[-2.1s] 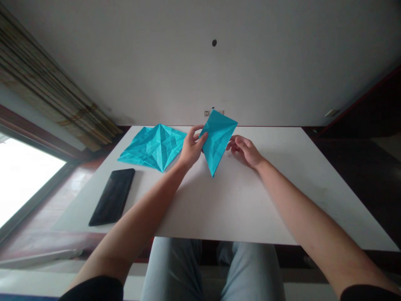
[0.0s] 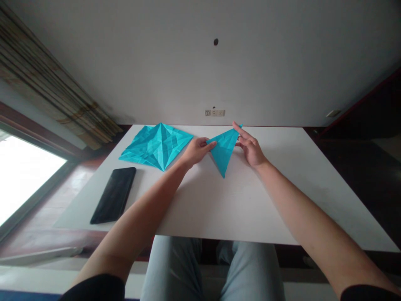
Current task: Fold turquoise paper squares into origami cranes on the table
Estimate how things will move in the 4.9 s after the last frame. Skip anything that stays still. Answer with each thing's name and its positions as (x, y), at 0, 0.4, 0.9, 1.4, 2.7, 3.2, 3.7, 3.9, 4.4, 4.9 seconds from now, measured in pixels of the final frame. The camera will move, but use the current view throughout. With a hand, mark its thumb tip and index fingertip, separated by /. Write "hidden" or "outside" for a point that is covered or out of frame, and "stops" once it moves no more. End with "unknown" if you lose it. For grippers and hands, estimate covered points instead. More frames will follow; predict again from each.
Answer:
folded turquoise origami paper: (224, 148) (219, 141) (220, 143) (220, 143) (229, 149) (233, 149) (235, 147) (233, 148) (236, 150) (227, 159)
left hand: (220, 141)/(213, 149) (213, 134)/(209, 135) (212, 133)/(211, 132) (212, 133)/(212, 131) (220, 138)/(220, 136) (220, 139)/(220, 141) (221, 140)/(222, 141) (221, 142)/(221, 142) (221, 155)/(225, 139) (223, 141)/(222, 144)

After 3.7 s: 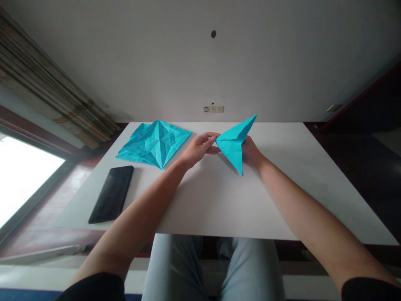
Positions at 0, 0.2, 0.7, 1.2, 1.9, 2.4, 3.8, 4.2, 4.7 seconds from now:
folded turquoise origami paper: (234, 143) (232, 145) (235, 146) (226, 156) (216, 149) (218, 147) (218, 139) stops
left hand: (219, 136)/(221, 137) (220, 139)/(220, 139) (220, 151)/(224, 136) (221, 137)/(220, 140) (213, 135)/(210, 130) (215, 136)/(209, 130) (214, 144)/(213, 132) (213, 132)/(211, 136) (213, 141)/(211, 132)

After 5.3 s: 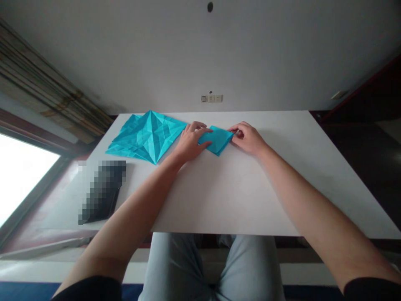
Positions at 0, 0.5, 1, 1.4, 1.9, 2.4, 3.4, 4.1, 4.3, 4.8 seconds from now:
folded turquoise origami paper: (217, 140) (218, 140) (218, 139) (220, 142) (222, 144) (219, 145) (217, 147) (218, 146) (218, 147) (219, 149)
left hand: (209, 142)/(213, 133) (215, 148)/(219, 140) (215, 153)/(216, 142) (216, 150)/(221, 147) (219, 152)/(216, 152) (220, 154)/(222, 139) (217, 140)/(215, 126) (217, 150)/(217, 140) (217, 153)/(214, 137) (217, 158)/(207, 138)
right hand: (228, 139)/(227, 132) (230, 136)/(227, 132) (229, 135)/(227, 132) (229, 140)/(226, 138) (225, 142)/(227, 140) (222, 146)/(221, 142) (219, 152)/(215, 141) (222, 147)/(221, 141) (223, 142)/(225, 135) (223, 141)/(228, 140)

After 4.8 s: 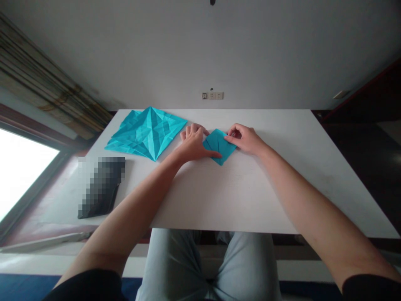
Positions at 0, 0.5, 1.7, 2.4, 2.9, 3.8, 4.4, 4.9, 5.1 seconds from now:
folded turquoise origami paper: (219, 146) (219, 142) (217, 130) (217, 143) (217, 145) stops
left hand: (217, 156)/(207, 135) (219, 141)/(207, 130) (223, 129)/(219, 128) (212, 141)/(214, 134) (218, 144)/(219, 142) (212, 132)/(208, 126) (220, 159)/(220, 142) (222, 159)/(219, 133) (220, 144)/(214, 140)
right hand: (223, 138)/(228, 137) (224, 133)/(231, 132) (222, 130)/(218, 127) (222, 143)/(219, 137) (222, 140)/(224, 136) (221, 148)/(215, 142) (220, 152)/(223, 143) (219, 155)/(217, 136) (219, 144)/(222, 138)

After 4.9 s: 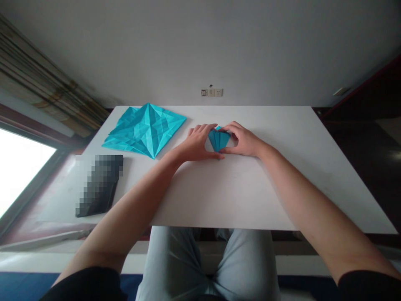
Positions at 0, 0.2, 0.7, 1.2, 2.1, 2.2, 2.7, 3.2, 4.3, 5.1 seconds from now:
folded turquoise origami paper: (219, 140) (220, 143) (220, 143) (219, 142) (219, 148) (220, 148) (218, 155) (218, 151) (218, 148) (217, 147)
left hand: (222, 157)/(219, 131) (220, 141)/(214, 137) (213, 152)/(213, 138) (214, 143)/(213, 133) (213, 140)/(209, 134) (213, 141)/(211, 132) (207, 144)/(216, 145) (205, 141)/(216, 142) (212, 144)/(214, 136) (215, 162)/(220, 140)
right hand: (219, 153)/(217, 133) (219, 141)/(221, 135) (223, 146)/(231, 143) (222, 141)/(223, 134) (219, 145)/(222, 133) (219, 144)/(222, 134) (225, 145)/(227, 144) (228, 143)/(224, 144) (227, 145)/(227, 141) (225, 151)/(222, 146)

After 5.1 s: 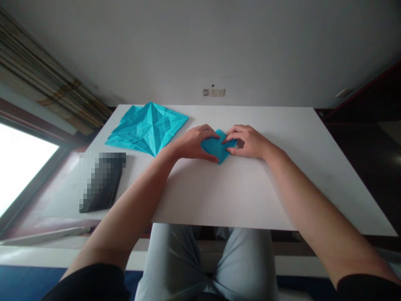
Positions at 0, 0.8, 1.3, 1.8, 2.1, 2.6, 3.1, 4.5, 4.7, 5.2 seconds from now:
folded turquoise origami paper: (219, 146) (220, 143) (221, 139) (220, 137) (221, 137) (221, 135) (222, 135) (220, 136) (221, 141) (223, 135)
left hand: (216, 162)/(222, 140) (215, 138)/(211, 136) (211, 135)/(212, 128) (211, 128)/(208, 122) (209, 129)/(216, 127) (218, 139)/(225, 125) (218, 140)/(226, 128) (220, 146)/(219, 145) (217, 151)/(218, 149) (216, 144)/(214, 137)
right hand: (226, 150)/(223, 146) (226, 140)/(229, 138) (229, 136)/(226, 135) (223, 147)/(225, 130) (222, 149)/(228, 124) (221, 143)/(230, 121) (222, 145)/(233, 129) (229, 131)/(228, 113) (231, 135)/(226, 127) (231, 135)/(236, 128)

